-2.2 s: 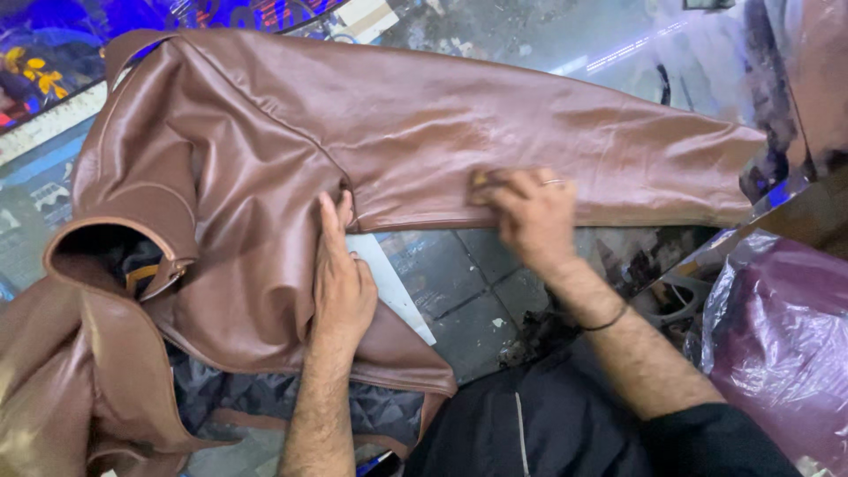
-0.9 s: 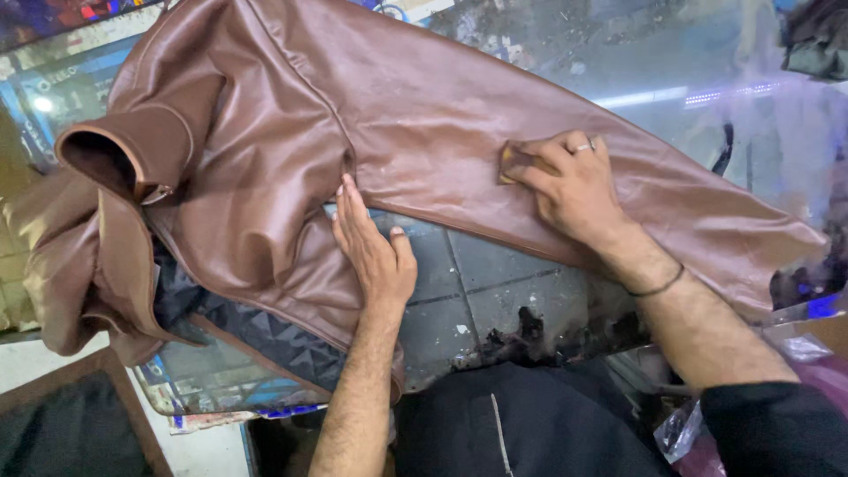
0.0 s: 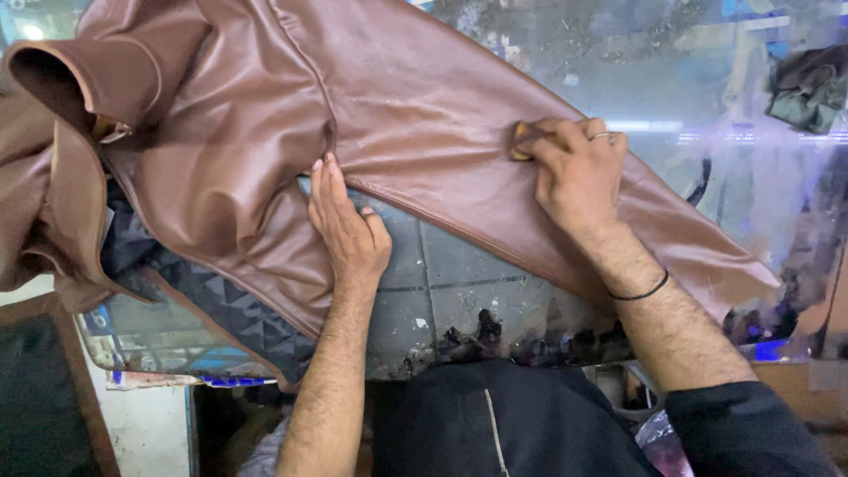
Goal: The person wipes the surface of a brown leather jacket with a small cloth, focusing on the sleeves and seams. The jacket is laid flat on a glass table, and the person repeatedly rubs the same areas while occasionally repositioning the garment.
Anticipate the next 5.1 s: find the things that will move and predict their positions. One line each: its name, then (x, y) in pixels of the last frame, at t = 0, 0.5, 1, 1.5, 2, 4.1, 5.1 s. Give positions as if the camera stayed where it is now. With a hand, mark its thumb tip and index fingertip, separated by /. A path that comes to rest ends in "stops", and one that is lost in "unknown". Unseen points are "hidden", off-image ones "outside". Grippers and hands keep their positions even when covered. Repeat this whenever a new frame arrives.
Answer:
brown leather jacket: (311, 143) (311, 143) (311, 143) (311, 143) (311, 143) (261, 136) (254, 142)
small brown-stained yellow sponge: (522, 140) (433, 94) (504, 130) (515, 106) (506, 95) hidden outside
left hand: (364, 211)/(331, 162) (365, 210)/(330, 162) (364, 210)/(334, 161) (369, 210)/(339, 160) (371, 208)/(340, 157) (217, 29)/outside (198, 54)/outside
right hand: (540, 157)/(520, 151) (460, 106)/(439, 105) (520, 154)/(504, 141) (525, 130)/(515, 114) (512, 121)/(503, 99) unknown

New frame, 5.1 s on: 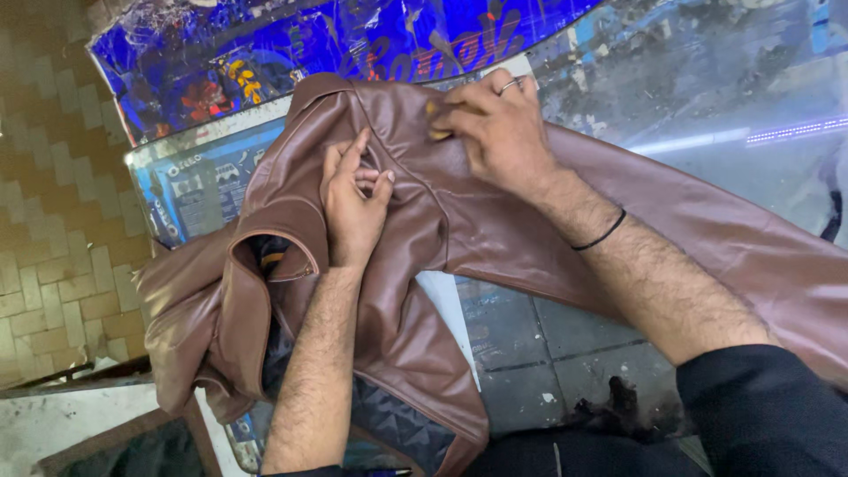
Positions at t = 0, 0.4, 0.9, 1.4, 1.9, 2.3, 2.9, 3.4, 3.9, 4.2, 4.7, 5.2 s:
small brown-stained yellow sponge: (439, 121) (429, 145) (462, 129) (437, 159) (423, 165) (439, 147) (417, 161) (426, 133) (419, 129) (429, 125) (399, 101) (396, 110)
left hand: (387, 178)/(368, 132) (389, 179)/(373, 133) (395, 173)/(342, 115) (393, 180)/(350, 131) (396, 189)/(383, 141) (396, 192)/(382, 141) (396, 191)/(380, 140) stops
right hand: (458, 142)/(434, 147) (452, 152)/(429, 149) (475, 156)/(457, 140) (463, 164)/(440, 167) (446, 167)/(435, 175) (448, 189)/(445, 191) (445, 160)/(425, 166) (438, 150)/(422, 152) (436, 143)/(413, 143) (444, 142)/(421, 138) (419, 112)/(398, 99) (423, 126)/(400, 113)

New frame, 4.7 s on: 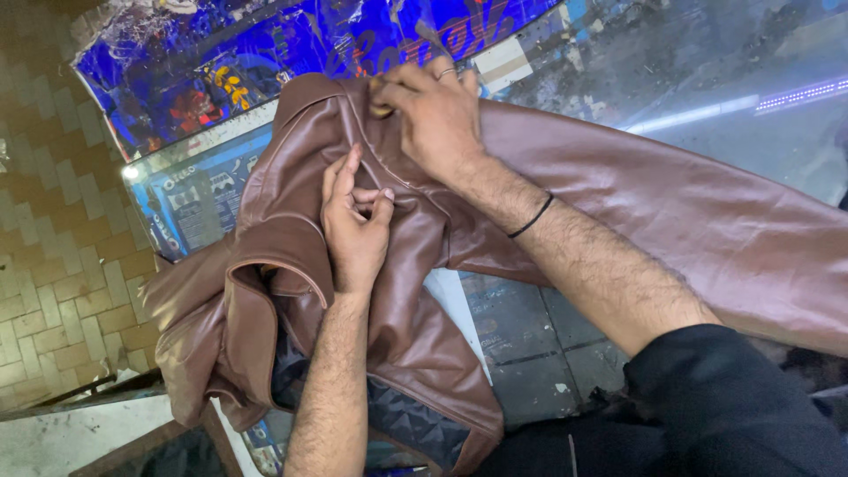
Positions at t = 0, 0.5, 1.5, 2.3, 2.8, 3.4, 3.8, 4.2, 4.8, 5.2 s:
small brown-stained yellow sponge: (380, 98) (378, 108) (527, 138) (446, 177) (495, 183) (460, 196) (452, 212) (473, 250) (475, 220) (447, 236)
left hand: (388, 195)/(359, 144) (388, 195)/(360, 141) (449, 245)/(436, 205) (427, 249)/(428, 219) (420, 261)/(432, 227) (416, 269)/(431, 248) (443, 273)/(436, 247) (434, 271)/(436, 249) (434, 265)/(432, 243) (433, 271)/(433, 251)
right hand: (403, 108)/(379, 97) (408, 122)/(382, 111) (533, 165)/(530, 136) (477, 176)/(453, 176) (503, 214)/(492, 195) (483, 217)/(458, 210) (486, 213)/(460, 211) (485, 250)/(476, 254) (501, 243)/(477, 239) (476, 239)/(457, 234)

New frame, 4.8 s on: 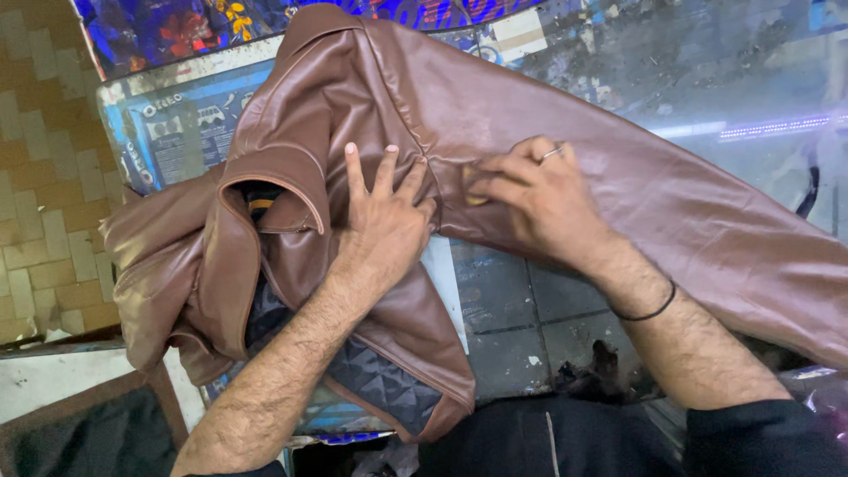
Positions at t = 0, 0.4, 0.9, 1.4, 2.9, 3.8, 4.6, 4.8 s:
small brown-stained yellow sponge: (474, 184) (445, 200) (472, 210) (471, 213) (542, 109) (514, 80) (465, 176) (493, 131)
right hand: (498, 209)/(474, 203) (472, 205)/(454, 198) (492, 228)/(474, 218) (501, 233)/(472, 215) (553, 146)/(533, 131) (525, 114)/(500, 109) (488, 167)/(471, 162) (504, 164)/(478, 149)

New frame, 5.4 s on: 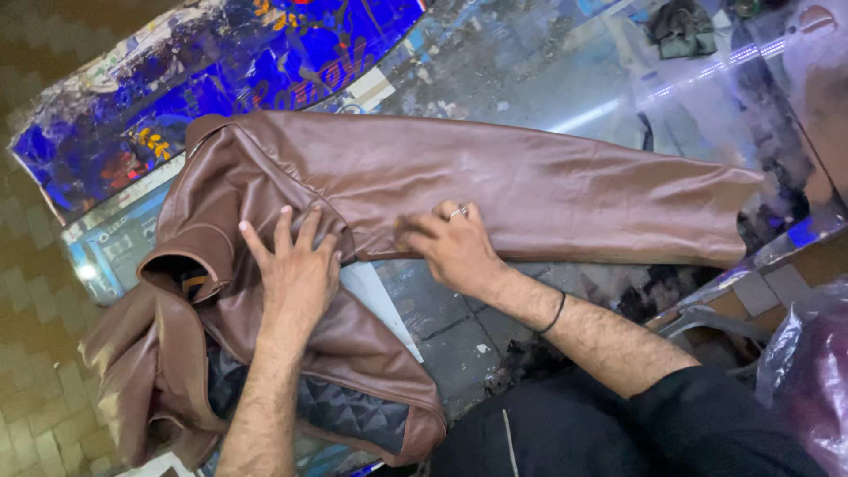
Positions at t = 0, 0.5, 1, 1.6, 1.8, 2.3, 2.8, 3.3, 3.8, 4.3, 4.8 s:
small brown-stained yellow sponge: (405, 235) (621, 222) (526, 149) (828, 109) outside outside outside outside outside hidden hidden
crumpled dark grey-green rag: (681, 29) (681, 29) (681, 29) (681, 29) (681, 29) (708, 12) outside outside outside (733, 7) (716, 58)
left hand: (336, 259)/(333, 237) (502, 336)/(490, 312) (526, 296)/(505, 281) (518, 297)/(493, 283) (528, 297)/(504, 285) (534, 306)/(511, 294) (545, 306)/(521, 292) (543, 300)/(519, 287) (540, 302)/(517, 288) (549, 306)/(530, 292) (388, 384)/(366, 379)
right hand: (433, 241)/(410, 235) (621, 238)/(607, 224) (524, 158)/(504, 158) (805, 133)/(805, 112) outside (733, 29)/(744, 1) (718, 4)/(748, 11) (750, 0)/outside (742, 13)/(740, 11) (749, 20)/(728, 20) (746, 94)/(757, 80)

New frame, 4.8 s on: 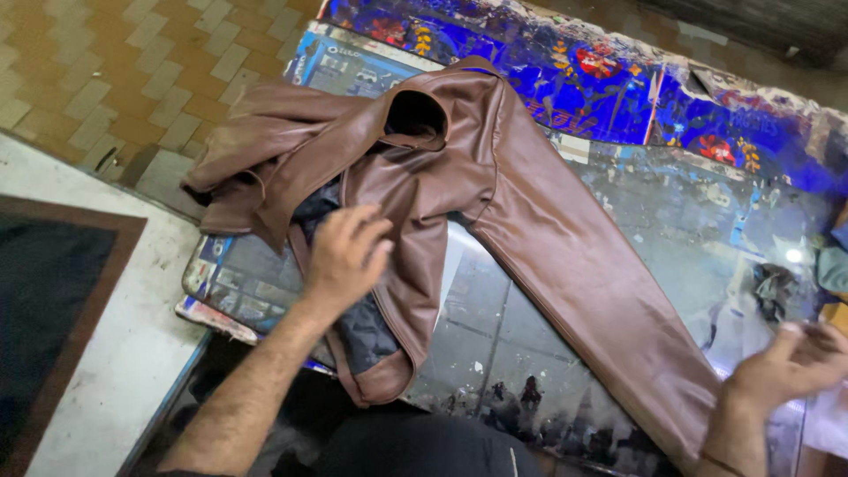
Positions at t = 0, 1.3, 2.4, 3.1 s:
brown leather jacket: (461, 196) (460, 169) (453, 175) (442, 180)
left hand: (386, 249)/(382, 226) (232, 139)/(228, 130) (91, 136)/(94, 122) (242, 279)/(253, 227)
right hand: (770, 328)/(784, 326) (464, 256)/(465, 241) (321, 186)/(361, 208) (369, 228)/(385, 199)

